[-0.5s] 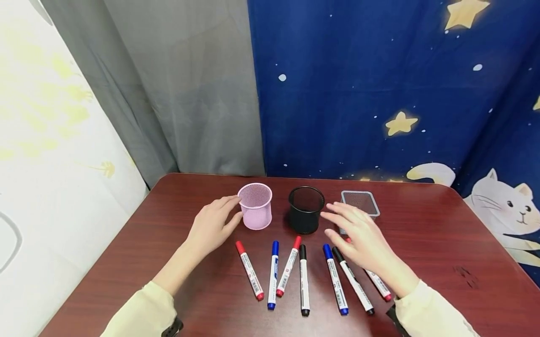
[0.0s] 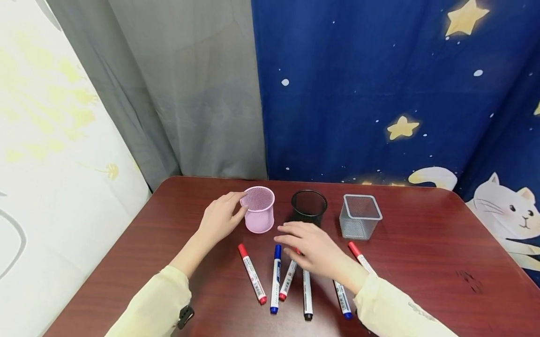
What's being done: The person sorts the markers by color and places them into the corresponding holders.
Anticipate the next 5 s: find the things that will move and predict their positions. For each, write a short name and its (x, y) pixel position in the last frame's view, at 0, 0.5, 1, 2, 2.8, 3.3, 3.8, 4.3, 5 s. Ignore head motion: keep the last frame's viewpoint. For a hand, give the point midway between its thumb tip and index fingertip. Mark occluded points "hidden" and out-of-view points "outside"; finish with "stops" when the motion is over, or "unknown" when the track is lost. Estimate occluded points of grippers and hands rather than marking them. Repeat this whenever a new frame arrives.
white marker with red cap: (252, 273) (252, 273) (252, 273) (249, 275) (250, 292) (264, 287) (274, 270) (278, 248) (276, 218)
right hand: (275, 246) (253, 266) (252, 282) (249, 291) (245, 299) (258, 293) (268, 273) (271, 250) (268, 214)

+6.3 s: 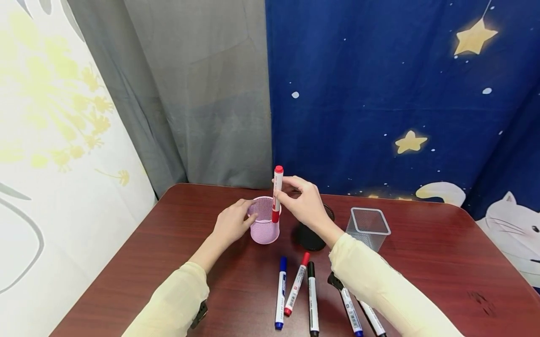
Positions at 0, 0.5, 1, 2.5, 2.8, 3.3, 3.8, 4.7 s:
white marker with red cap: (277, 194) (271, 186) (268, 186) (263, 212) stops
right hand: (269, 186) (265, 179) (261, 180) (285, 237) (288, 264) (291, 288) stops

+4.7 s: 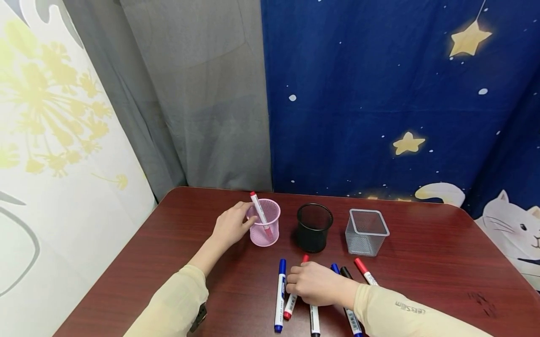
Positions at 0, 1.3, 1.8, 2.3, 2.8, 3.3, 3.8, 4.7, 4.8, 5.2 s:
white marker with red cap: (295, 289) (295, 303) (291, 312) (284, 316) (281, 309) (281, 291) (284, 268) (284, 213) (283, 208) (280, 197)
right hand: (292, 292) (292, 311) (286, 317) (280, 318) (275, 311) (274, 295) (276, 271) (276, 213) (276, 209) (273, 195)

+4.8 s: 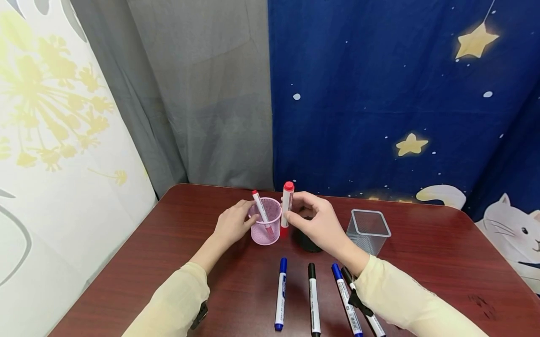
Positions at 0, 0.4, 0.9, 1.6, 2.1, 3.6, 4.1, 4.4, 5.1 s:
white marker with red cap: (287, 208) (284, 196) (280, 186) (274, 185) (270, 192) (264, 223) stops
right hand: (280, 208) (278, 195) (273, 183) (267, 181) (264, 188) (290, 205) (304, 224) (314, 235) (340, 266)

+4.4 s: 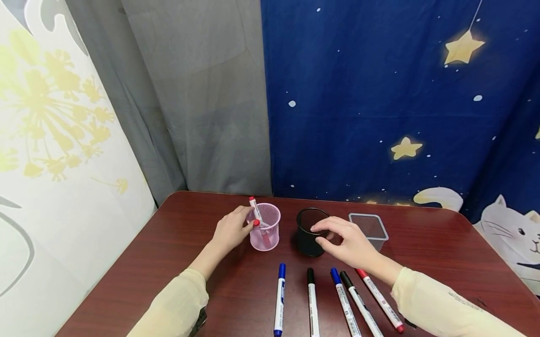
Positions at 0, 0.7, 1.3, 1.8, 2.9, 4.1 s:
right hand: (310, 237) (335, 268) (364, 292) (373, 297) (371, 300) (367, 298)

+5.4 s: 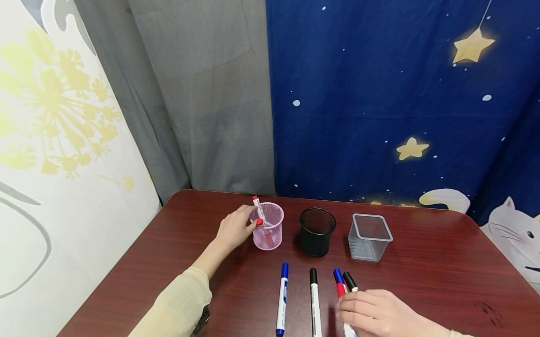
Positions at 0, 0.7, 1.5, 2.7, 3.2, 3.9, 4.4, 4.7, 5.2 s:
white marker with red cap: (347, 316) (335, 326) (327, 303) (315, 224) (300, 197) (283, 185) (273, 184) (272, 184) (270, 188)
right hand: (338, 324) (325, 334) (319, 307) (304, 228) (291, 199) (276, 187) (267, 186) (265, 185) (263, 190)

